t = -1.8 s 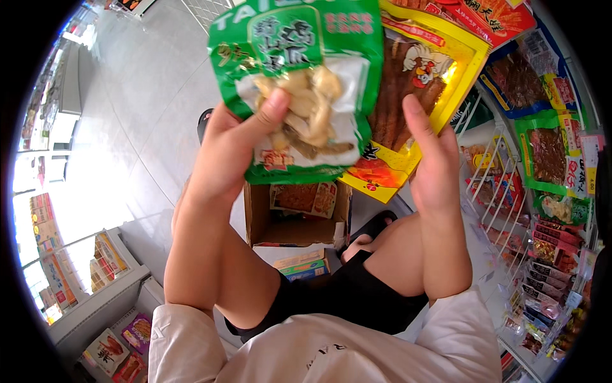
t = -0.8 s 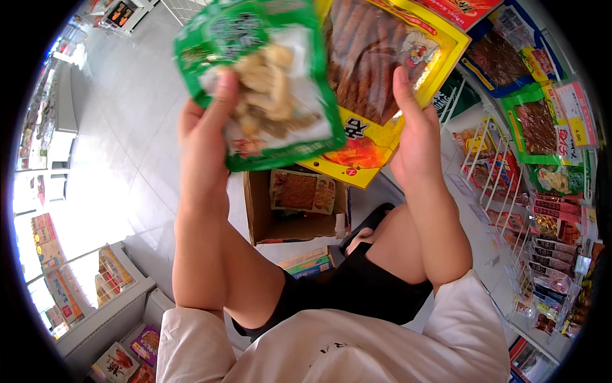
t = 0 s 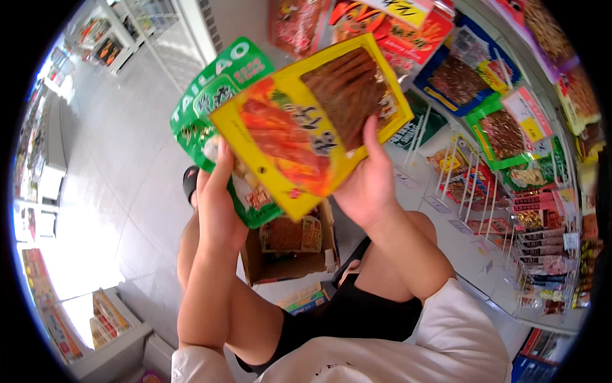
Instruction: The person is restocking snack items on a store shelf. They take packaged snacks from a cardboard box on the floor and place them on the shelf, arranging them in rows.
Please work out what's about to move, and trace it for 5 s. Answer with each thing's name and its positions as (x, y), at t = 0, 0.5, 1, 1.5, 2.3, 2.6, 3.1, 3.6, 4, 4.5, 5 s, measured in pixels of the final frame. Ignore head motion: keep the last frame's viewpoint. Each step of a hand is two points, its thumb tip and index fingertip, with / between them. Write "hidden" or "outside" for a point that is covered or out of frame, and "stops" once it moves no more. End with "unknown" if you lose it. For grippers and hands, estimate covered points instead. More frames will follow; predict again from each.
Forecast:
green TAILAO chicken feet packet: (218, 120) (217, 107) (156, 107) (206, 132) (201, 119) (182, 132) (341, 105) (405, 226) (426, 282) (449, 335) outside
yellow spicy strips packet: (314, 123) (307, 120) (259, 131) (299, 101) (290, 145) (258, 158) (344, 207) (410, 268) (434, 305) (458, 345) outside
open cardboard box: (289, 241) (289, 241) (289, 241) (289, 241) (289, 241) (289, 241) (311, 282) (286, 247) (263, 306) hidden outside
left hand: (216, 143)/(229, 132) (242, 148)/(239, 133) (172, 135)/(180, 123) (187, 130)/(214, 113) (230, 143)/(239, 137) (193, 168)/(204, 155) (279, 262)/(278, 228) (239, 245)/(242, 237) (145, 353)/(157, 347) unknown
right hand: (376, 118)/(336, 104) (356, 128)/(333, 116) (370, 121)/(342, 116) (371, 117)/(361, 99) (316, 179)/(306, 136) (284, 218)/(275, 173) (348, 262)/(342, 220) (405, 300)/(409, 261) (423, 330)/(433, 294) (435, 367)/(456, 333) outside

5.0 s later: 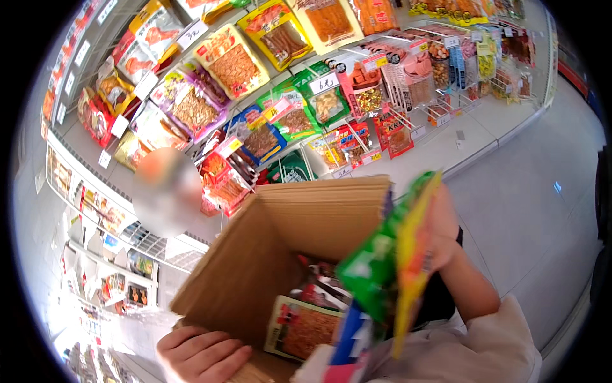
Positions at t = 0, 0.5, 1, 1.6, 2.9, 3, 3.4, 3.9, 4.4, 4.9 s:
green TAILAO chicken feet packet: (375, 254) (486, 278) (528, 298) (585, 272) (370, 152) (364, 172) (317, 203) (306, 194) (313, 138) (299, 106)
yellow spicy strips packet: (416, 254) (495, 293) (544, 320) hidden (372, 187) (364, 193) (385, 106) (329, 87) (304, 60) (295, 30)
open cardboard box: (287, 282) outside (530, 331) (531, 196) (432, 165) stops
left hand: (242, 367)/(241, 350) (279, 333)/(299, 327) (408, 245)/(438, 233) (497, 219)/(496, 219) (342, 202)/(340, 187) (323, 198)/(329, 180) (307, 190)/(312, 175) (296, 171)/(298, 147) (300, 122)/(293, 113) (286, 85)/(284, 83)
right hand: (419, 278)/(394, 246) (469, 309)/(460, 286) (537, 313)/(540, 282) (587, 280)/(592, 244) (371, 181)/(372, 172) (366, 181)/(366, 174) (375, 115)/(376, 104) (330, 90)/(329, 75) (278, 16)/(274, 7) outside

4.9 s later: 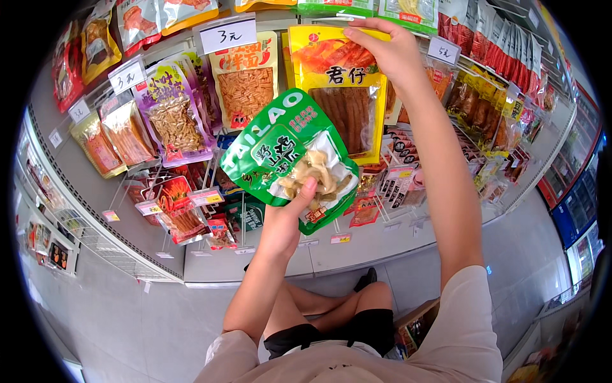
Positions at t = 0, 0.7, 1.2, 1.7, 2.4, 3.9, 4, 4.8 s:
green TAILAO chicken feet packet: (292, 161) (288, 171) (312, 208) (351, 252) (334, 214) (325, 170) stops
yellow spicy strips packet: (342, 88) (330, 92) (316, 89) stops
left hand: (312, 180)/(303, 160) (307, 191)/(297, 170) (321, 229)/(319, 208) (349, 267)/(351, 256) (329, 221)/(324, 212) (301, 321)/(303, 315) (302, 318)/(303, 312) (259, 355)/(259, 343)
right hand: (349, 33)/(350, 26) (338, 38)/(339, 32) (371, 76)/(367, 65) (368, 233)/(366, 229) (345, 193)/(345, 189) (343, 335)/(340, 331) (343, 332)/(341, 328) (310, 331)/(309, 327)

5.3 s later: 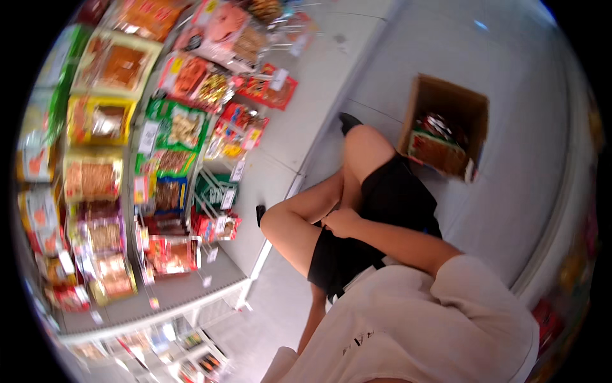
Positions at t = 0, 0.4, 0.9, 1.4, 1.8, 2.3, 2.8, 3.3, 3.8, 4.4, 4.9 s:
open cardboard box: (445, 127) (445, 127) (445, 127) (447, 120) (445, 128) (427, 126) (414, 133) (401, 121) stops
cream and orange noodle snack packet: (437, 154) (437, 154) (437, 154) (437, 154) (437, 154) (437, 154) (437, 154) (416, 169) (417, 159) (220, 231) (191, 271)
green TAILAO chicken feet packet: hidden hidden hidden hidden hidden hidden hidden hidden (420, 146) (251, 237) (232, 266)
left hand: (325, 272)/(319, 264) (295, 261)/(289, 259) (344, 244)/(329, 234) (349, 247)/(344, 240) (325, 246)/(319, 237) (290, 234)/(292, 231) (279, 177)/(281, 170) (355, 139)/(351, 126) (324, 155)/(320, 147) (231, 263)/(237, 227) (230, 276)/(225, 274)
right hand: (329, 227)/(327, 225) (331, 212)/(326, 208) (327, 220)/(320, 214) (435, 160)/(421, 143) (418, 155)/(418, 153) (404, 162)/(402, 156) (404, 198)/(400, 187) (415, 154)/(418, 148) (422, 164)/(428, 157) (260, 233)/(256, 241) (220, 238)/(206, 244)

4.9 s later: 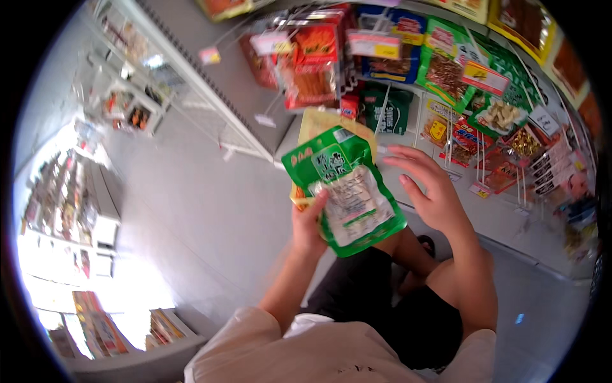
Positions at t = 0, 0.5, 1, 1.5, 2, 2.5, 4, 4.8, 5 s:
cream and orange noodle snack packet: (330, 134) (422, 145) (464, 157) (447, 175) (425, 170) (440, 28) outside outside outside
green TAILAO chicken feet packet: (344, 191) (433, 159) (452, 139) (470, 143) (486, 184) hidden (509, 14) (519, 15) (509, 12)
left hand: (330, 192)/(321, 173) (424, 199)/(416, 157) (449, 207)/(471, 173) (444, 208)/(452, 190) (445, 209)/(408, 131) (473, 51)/outside unknown
right hand: (403, 190)/(390, 165) (426, 166)/(419, 139) (480, 149)/(460, 137) (470, 163)/(445, 156) (480, 190)/(459, 174) unknown

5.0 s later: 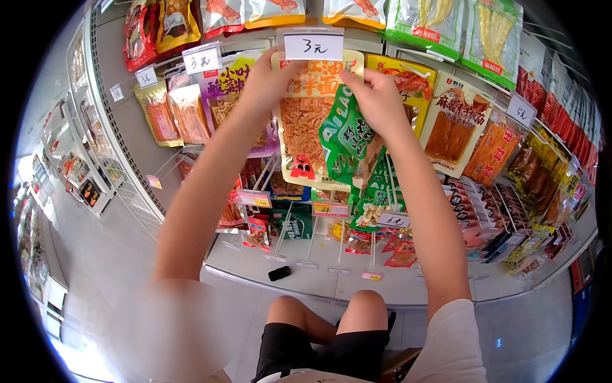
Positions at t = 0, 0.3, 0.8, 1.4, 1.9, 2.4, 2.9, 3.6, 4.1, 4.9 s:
cream and orange noodle snack packet: (311, 120) (316, 104) (318, 113) stops
green TAILAO chicken feet packet: (352, 139) (356, 143) (400, 234) (331, 305) (287, 284) (287, 274) (283, 279) (307, 272) (364, 257) (366, 257)
white 6 yuan price tag: (394, 220) (394, 220) (394, 220) (394, 220) (394, 220) (394, 220) (394, 220) (394, 220) (394, 220) (399, 196)
left hand: (305, 60)/(296, 53) (313, 103)/(284, 69) (339, 136)/(351, 103) (320, 329)/(312, 291) (273, 297)/(274, 291) (277, 291)/(277, 285) (276, 288)/(274, 281) (296, 275)/(296, 266) (349, 244)/(335, 222) (394, 197)/(398, 176)
right hand: (344, 73)/(346, 89) (355, 74)/(359, 79) (465, 110)/(444, 93) (349, 254)/(343, 246) (322, 247)/(306, 251) (294, 284)/(291, 280) (292, 293)/(291, 290) (314, 279)/(313, 276) (374, 249)/(372, 247) (375, 249)/(370, 250)

